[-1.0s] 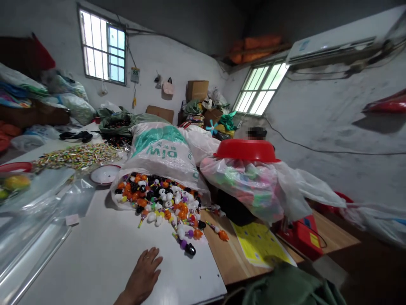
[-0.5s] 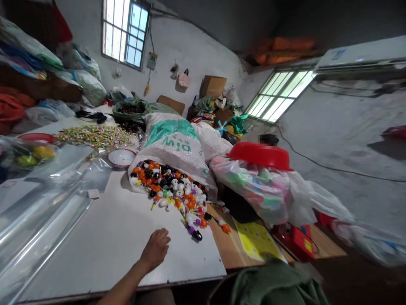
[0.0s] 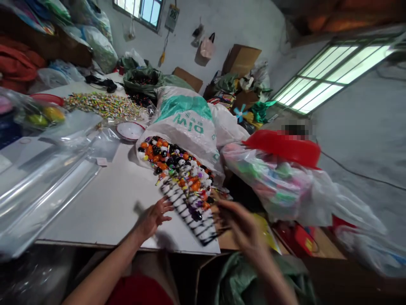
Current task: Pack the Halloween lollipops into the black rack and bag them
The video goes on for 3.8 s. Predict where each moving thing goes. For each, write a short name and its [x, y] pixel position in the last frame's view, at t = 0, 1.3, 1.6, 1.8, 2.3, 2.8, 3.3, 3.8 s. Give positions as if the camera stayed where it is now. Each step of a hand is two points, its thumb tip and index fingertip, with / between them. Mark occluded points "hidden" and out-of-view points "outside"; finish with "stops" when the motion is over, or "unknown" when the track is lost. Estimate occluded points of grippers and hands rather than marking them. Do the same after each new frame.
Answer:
black plastic grid rack: [189, 211] [153, 223] [153, 223] [153, 223] [153, 228] [151, 237] [156, 229] [154, 232]
orange pumpkin lollipop: hidden hidden [147, 183] [145, 184] [143, 193] [140, 197] hidden hidden
white ghost lollipop with green collar: hidden [173, 193] [171, 195] [171, 197] [153, 194] [151, 195] [158, 193] [154, 196]
white ghost lollipop: hidden hidden hidden hidden hidden hidden [170, 184] [168, 201]
right hand: [214, 216]/[207, 208] [175, 203]/[175, 202] [164, 199]/[164, 199] [159, 197]/[159, 197] [155, 198]/[153, 197] [149, 205]/[148, 203] [162, 193]/[162, 190] [161, 204]/[162, 204]

